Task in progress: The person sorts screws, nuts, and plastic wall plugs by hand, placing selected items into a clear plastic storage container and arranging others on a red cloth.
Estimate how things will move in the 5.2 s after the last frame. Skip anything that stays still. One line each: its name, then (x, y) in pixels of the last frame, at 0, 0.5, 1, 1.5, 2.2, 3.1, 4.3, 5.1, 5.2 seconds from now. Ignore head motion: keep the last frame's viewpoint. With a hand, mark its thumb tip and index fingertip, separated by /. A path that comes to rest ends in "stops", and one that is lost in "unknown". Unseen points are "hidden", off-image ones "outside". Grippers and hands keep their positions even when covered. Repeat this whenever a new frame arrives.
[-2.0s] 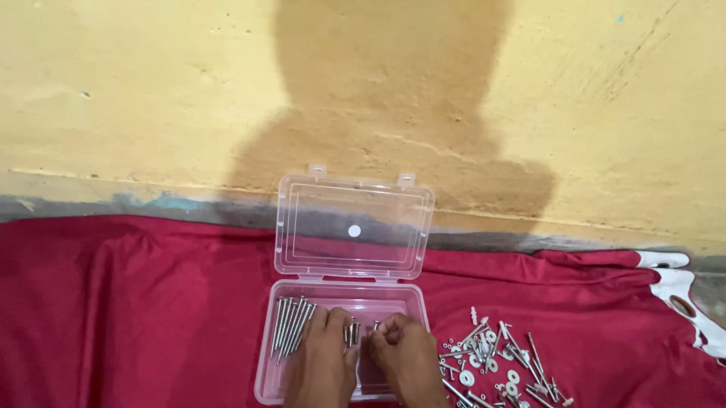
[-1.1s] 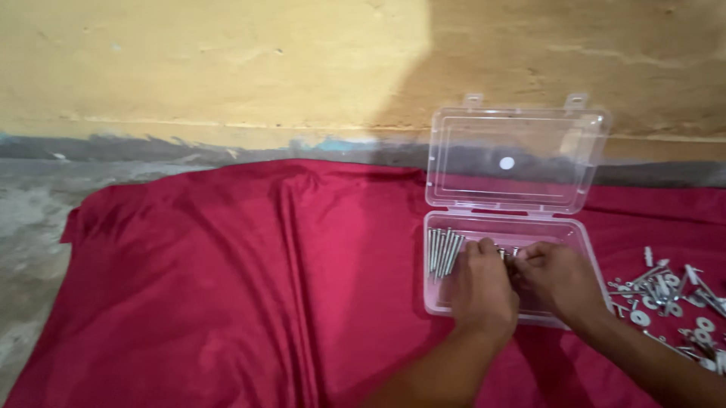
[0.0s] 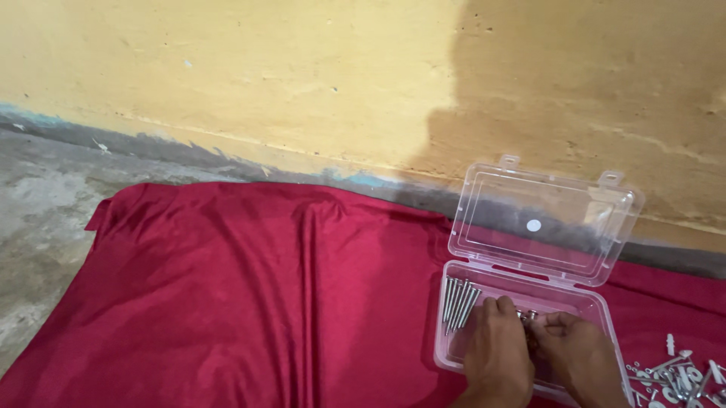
short steel bolt: (532, 317) (531, 321) (531, 326) (532, 324) (533, 324) (540, 332) (548, 335) stops
left hand: (517, 358)/(505, 312) (521, 353)/(508, 314) (518, 357)/(507, 311) (517, 354)/(506, 303) (518, 344)/(512, 302) (527, 354)/(516, 301) (684, 362)/(681, 328) outside outside
right hand: (534, 324)/(539, 333) (528, 329)/(533, 330) (537, 326)/(539, 329) (540, 331)/(554, 306) (524, 337)/(535, 316) (543, 346)/(555, 328) (680, 360)/(670, 334) outside outside

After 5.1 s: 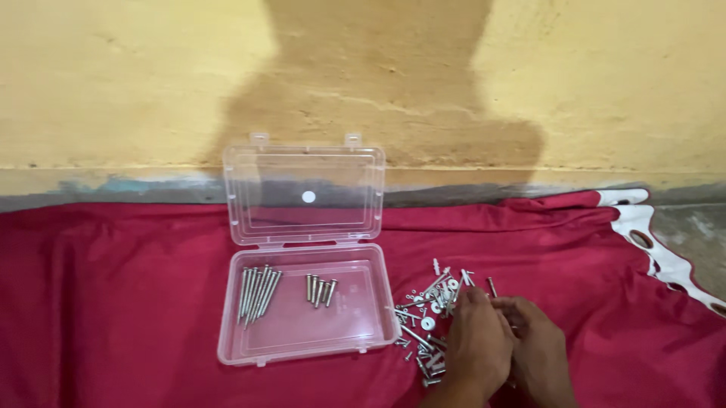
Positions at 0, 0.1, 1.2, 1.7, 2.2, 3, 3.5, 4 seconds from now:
short steel bolt: hidden hidden (458, 303) (360, 284) (311, 288) stops
left hand: (499, 315)/(477, 298) (498, 314)/(479, 301) (454, 317)/(460, 302) (342, 299)/(355, 281) (305, 300)/(305, 294) (295, 300)/(292, 297) (303, 297)/(301, 292) (301, 304)/(295, 277)
right hand: (495, 315)/(492, 304) (497, 314)/(494, 305) (450, 310)/(460, 305) (362, 292)/(360, 287) (315, 292)/(311, 297) (341, 300)/(349, 288) (337, 309)/(345, 285) (332, 315)/(334, 290)

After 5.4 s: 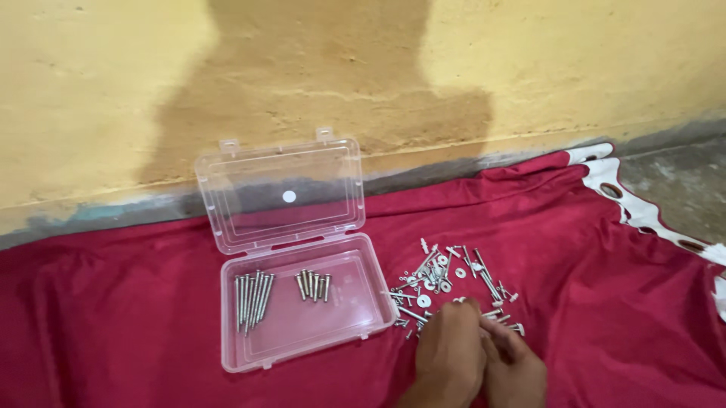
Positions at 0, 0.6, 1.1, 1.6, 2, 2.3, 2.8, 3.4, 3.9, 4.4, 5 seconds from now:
short steel bolt: hidden hidden (486, 335) (410, 306) (311, 286) (299, 293) (298, 299) (295, 293) stops
left hand: (475, 332)/(473, 324) (479, 352)/(485, 348) (476, 340)/(484, 341) (407, 299)/(410, 303) (304, 287)/(308, 285) (293, 292)/(295, 291) (289, 292)/(292, 294) (298, 286)/(297, 284) (372, 240)/(369, 241) (437, 295)/(440, 287) (445, 294)/(465, 326)
right hand: (482, 335)/(483, 320) (505, 351)/(491, 344) (491, 349)/(482, 339) (419, 318)/(414, 304) (318, 293)/(316, 289) (305, 294)/(307, 293) (305, 299)/(305, 296) (305, 288)/(303, 281) (377, 247)/(372, 245) (445, 294)/(442, 289) (471, 321)/(460, 316)

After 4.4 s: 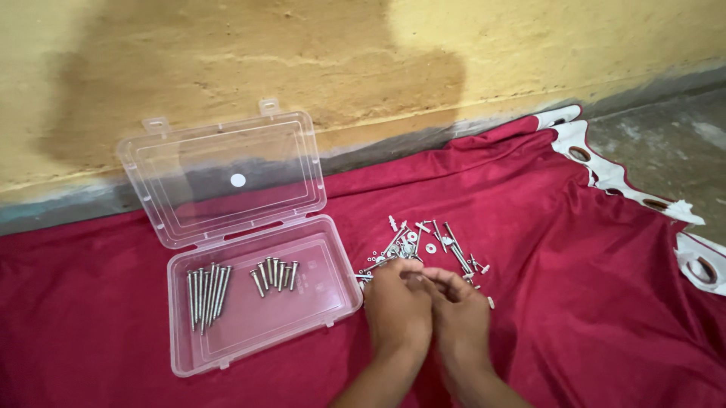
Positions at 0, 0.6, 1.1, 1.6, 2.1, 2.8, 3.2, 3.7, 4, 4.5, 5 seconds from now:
short steel bolt: hidden hidden hidden (438, 292) (439, 276) (263, 266) (271, 279) (279, 274) (311, 267) (301, 280) (296, 280)
left hand: (413, 277)/(416, 269) (422, 276)/(445, 307) (432, 285)/(437, 306) (425, 289)/(429, 301) (429, 288)/(434, 290) (262, 289)/(268, 286) (263, 295)/(272, 293) (260, 294)/(275, 289) (253, 295)/(274, 293) (239, 288)/(254, 300) (236, 283)/(251, 292)
right hand: (422, 275)/(419, 270) (452, 300)/(441, 296) (448, 302)/(437, 305) (445, 301)/(435, 310) (451, 293)/(439, 288) (279, 281)/(271, 284) (276, 289)/(270, 298) (286, 286)/(283, 294) (312, 286)/(319, 297) (301, 292)/(311, 307) (303, 282)/(311, 278)

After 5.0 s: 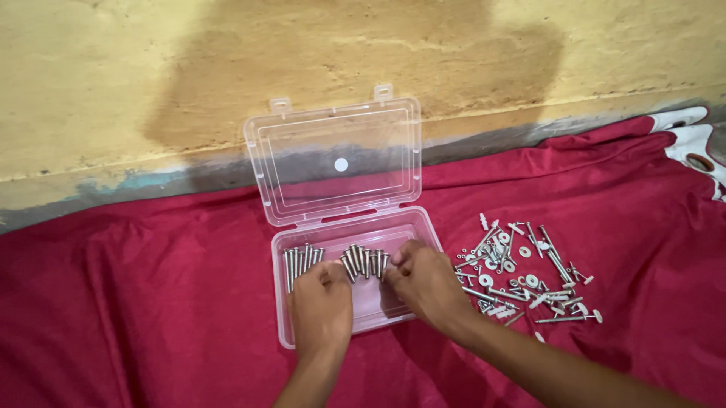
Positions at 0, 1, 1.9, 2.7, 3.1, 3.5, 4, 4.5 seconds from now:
long steel bolt: (505, 295) (505, 295) hidden (506, 292) (506, 288) (519, 287) (461, 250) (410, 259)
left hand: (335, 262)/(345, 273) (346, 273)/(348, 267) (529, 291)/(527, 288) (512, 315)/(505, 301) (513, 310)/(506, 298) (516, 319)/(512, 285) (459, 266)/(458, 246) (392, 241)/(418, 271)
right hand: (391, 269)/(398, 266) (399, 262)/(396, 245) (519, 292)/(509, 286) (525, 299)/(525, 279) (513, 302)/(511, 284) (517, 297)/(521, 296) (464, 259)/(463, 257) (411, 258)/(429, 247)

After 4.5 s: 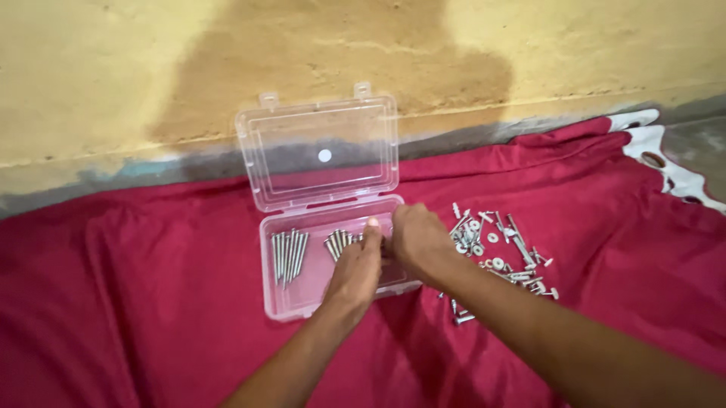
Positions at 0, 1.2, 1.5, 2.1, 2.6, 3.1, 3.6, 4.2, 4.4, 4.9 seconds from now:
left hand: (369, 223)/(394, 252) (385, 207)/(402, 234) (388, 218)/(395, 250) (390, 225)/(392, 231) (405, 220)/(404, 210) (481, 246)/(467, 213) (457, 279)/(453, 275) (438, 285)/(441, 266) (452, 270)/(457, 259) (438, 213)/(432, 212)
right hand: (388, 240)/(404, 230) (395, 247)/(394, 253) (397, 234)/(397, 234) (408, 234)/(402, 231) (416, 224)/(409, 211) (476, 228)/(474, 230) (466, 284)/(456, 286) (451, 293)/(442, 294) (455, 290)/(442, 288) (450, 213)/(433, 218)

